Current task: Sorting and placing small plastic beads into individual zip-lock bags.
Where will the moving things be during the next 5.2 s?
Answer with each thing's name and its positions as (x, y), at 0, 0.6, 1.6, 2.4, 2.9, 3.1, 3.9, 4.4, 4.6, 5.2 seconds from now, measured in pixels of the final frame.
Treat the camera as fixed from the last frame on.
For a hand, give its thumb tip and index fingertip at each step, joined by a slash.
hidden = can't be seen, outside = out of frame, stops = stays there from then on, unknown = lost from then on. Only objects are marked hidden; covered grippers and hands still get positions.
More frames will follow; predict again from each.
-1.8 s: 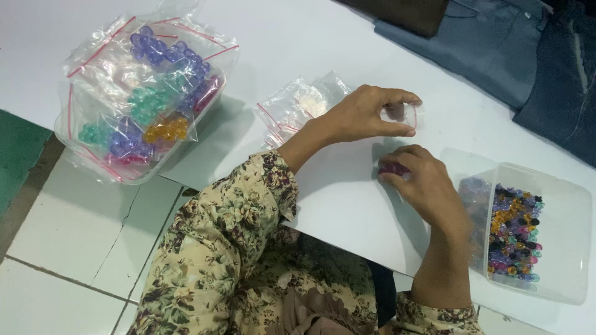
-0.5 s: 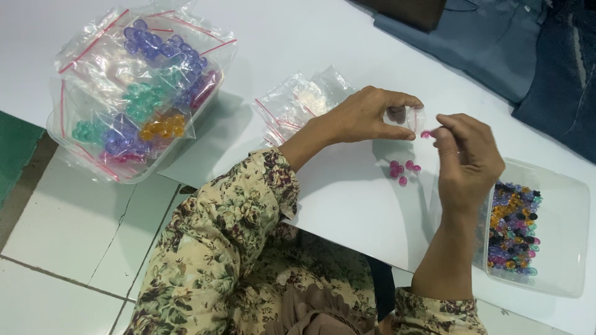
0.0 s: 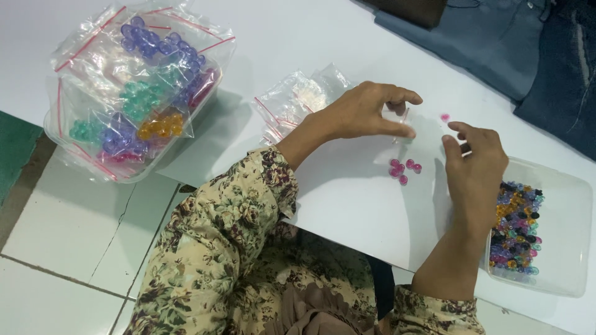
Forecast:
small clear zip-lock bag with red seal: (399, 123) (391, 138) (412, 128) (422, 122) (420, 127) (418, 128) (419, 111) (417, 119) (416, 126) (415, 128)
pink bead: (417, 167) (417, 167) (417, 167) (418, 161) (455, 132) (452, 130) hidden hidden hidden hidden
pink bead: (395, 163) (395, 163) (395, 163) (395, 163) (395, 163) (395, 163) (395, 163) (437, 139) (442, 135) hidden
left hand: (413, 137)/(418, 103) (383, 167)/(406, 124) (415, 154)/(426, 115) (421, 150)/(434, 107) (419, 154)/(434, 112) (417, 153)/(433, 113) (419, 139)/(433, 95) (414, 143)/(430, 105) (415, 149)/(433, 112) (416, 153)/(433, 115)
right hand: (449, 137)/(450, 123) (422, 106)/(432, 79) (456, 125)/(456, 114) (420, 166)/(412, 154) (448, 136)/(460, 125) (446, 134)/(458, 121) (406, 169)/(401, 155) (439, 143)/(442, 133) (448, 135)/(454, 124) (456, 133)/(454, 121)

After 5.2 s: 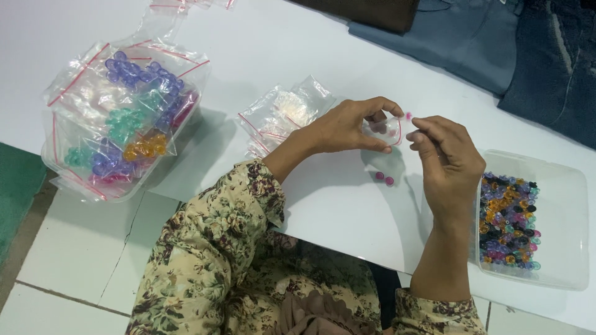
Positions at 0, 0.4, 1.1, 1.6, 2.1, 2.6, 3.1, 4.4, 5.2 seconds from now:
small clear zip-lock bag with red seal: (386, 129) (387, 120) (383, 122) (374, 109) (379, 117) (384, 129) (384, 129) (387, 134) (424, 116)
pink bead: (380, 175) (380, 175) (380, 175) (380, 175) (391, 159) (404, 139) (405, 178) hidden hidden
left hand: (389, 153)/(401, 116) (389, 143)/(400, 105) (388, 144)/(397, 107) (381, 133)/(386, 95) (384, 141)/(391, 104) (387, 153)/(398, 114) (386, 152)/(397, 115) (395, 126)/(413, 105) (394, 138)/(397, 126)
right hand: (419, 131)/(416, 120) (413, 131)/(415, 107) (409, 125)/(401, 120) (376, 183)/(381, 162) (392, 151)/(392, 142) (409, 135)/(415, 122) (432, 130)/(432, 119) (408, 142)/(419, 117) (393, 137)/(404, 130)

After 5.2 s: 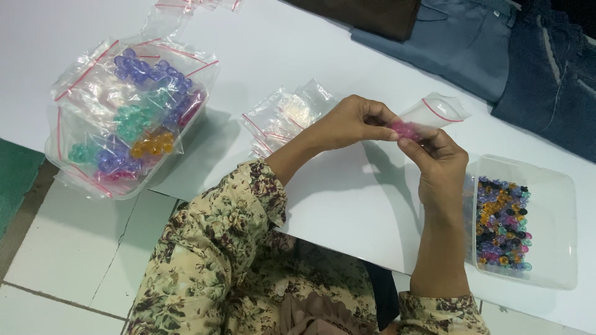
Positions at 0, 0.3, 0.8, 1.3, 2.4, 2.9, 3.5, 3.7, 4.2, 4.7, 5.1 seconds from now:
small clear zip-lock bag with red seal: (426, 118) (413, 117) (413, 125) (408, 133) (415, 124) (412, 135) (393, 138) (403, 133) (393, 139) (353, 136) (219, 111)
left hand: (398, 139)/(400, 128) (396, 129)/(397, 124) (399, 134)/(397, 131) (396, 136)/(392, 135) (402, 136)/(399, 133) (401, 146)/(394, 143) (403, 130)/(403, 125) (402, 127)/(402, 124) (396, 128)/(399, 120) (341, 135)/(343, 132) (151, 114)/(136, 111)
right hand: (396, 139)/(407, 132) (395, 134)/(399, 133) (394, 136)/(397, 133) (406, 132)/(408, 137) (404, 130)/(412, 123) (414, 128)/(418, 124) (411, 131)/(416, 129) (427, 127)/(429, 124) (381, 141)/(387, 137) (347, 150)/(347, 148) (208, 129)/(213, 118)

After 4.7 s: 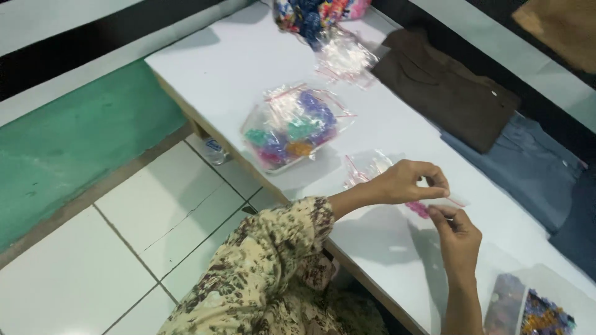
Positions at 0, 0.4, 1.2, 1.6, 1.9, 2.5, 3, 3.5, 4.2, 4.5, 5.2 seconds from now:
small clear zip-lock bag with red seal: (435, 205) (357, 146) (307, 122) (282, 111) stops
left hand: (442, 193)/(443, 192) (347, 129)/(345, 124) (316, 97)/(308, 77) (536, 292)/(555, 293) (514, 317)/(520, 327) (545, 310)/(545, 312) (542, 306)/(545, 310) (565, 300)/(564, 297) (515, 309)/(517, 324) outside (546, 305)/(535, 298)
right hand: (432, 211)/(432, 210) (359, 152)/(361, 147) (409, 160)/(414, 144) (554, 320)/(565, 307) outside outside outside (543, 323)/(542, 319) outside outside outside

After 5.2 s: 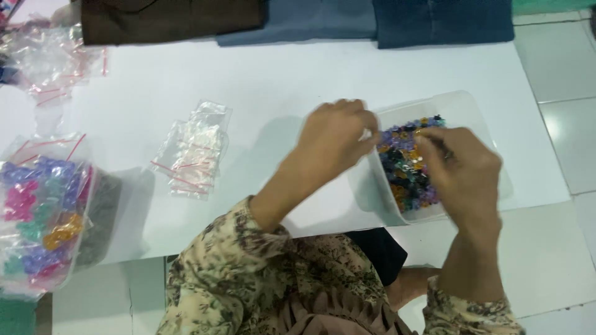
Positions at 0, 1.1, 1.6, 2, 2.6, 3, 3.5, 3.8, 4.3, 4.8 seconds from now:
orange bead: (418, 135) (298, 156) stops
orange bead: hidden hidden hidden (395, 134) (299, 148) stops
orange bead: hidden hidden hidden hidden hidden hidden hidden hidden (358, 162) (288, 161)
orange bead: hidden hidden hidden hidden hidden hidden hidden hidden (396, 161) (300, 164)
left hand: (379, 137)/(372, 137) (386, 142)/(390, 139) (385, 141)/(390, 137) (335, 124)/(334, 130) (284, 165)/(280, 155) (372, 168)/(371, 161) (404, 171)/(405, 180) (394, 171)/(399, 181) (355, 164)/(357, 163) (279, 164)/(282, 159)
right hand: (421, 141)/(422, 132) (417, 149)/(403, 141) (407, 147)/(401, 136) (395, 139)/(393, 130) (300, 158)/(296, 145) (408, 168)/(405, 159) (429, 176)/(427, 176) (423, 174)/(416, 174) (395, 168)/(397, 155) (298, 169)/(294, 159)

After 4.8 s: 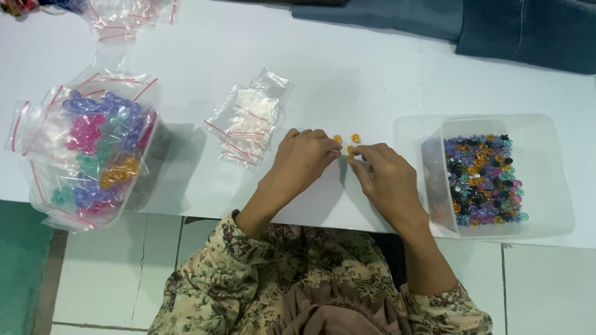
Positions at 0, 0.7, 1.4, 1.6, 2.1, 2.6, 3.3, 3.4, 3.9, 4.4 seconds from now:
orange bead: hidden hidden hidden hidden (391, 168) (371, 156) (346, 140) stops
left hand: (334, 154)/(337, 149) (470, 192)/(463, 202) (457, 185)/(461, 195) (455, 180)/(458, 196) (362, 159)/(363, 152) (351, 139)/(353, 133) (453, 198)/(454, 206) (452, 197)/(454, 206) (460, 198)/(456, 209) (449, 173)/(448, 185)
right hand: (355, 163)/(354, 151) (482, 216)/(481, 211) (482, 202)/(481, 210) (489, 203)/(490, 207) (392, 173)/(397, 165) (376, 156)/(379, 145) (467, 209)/(471, 205) (468, 205)/(471, 206) (487, 179)/(486, 170) (508, 161)/(508, 154)

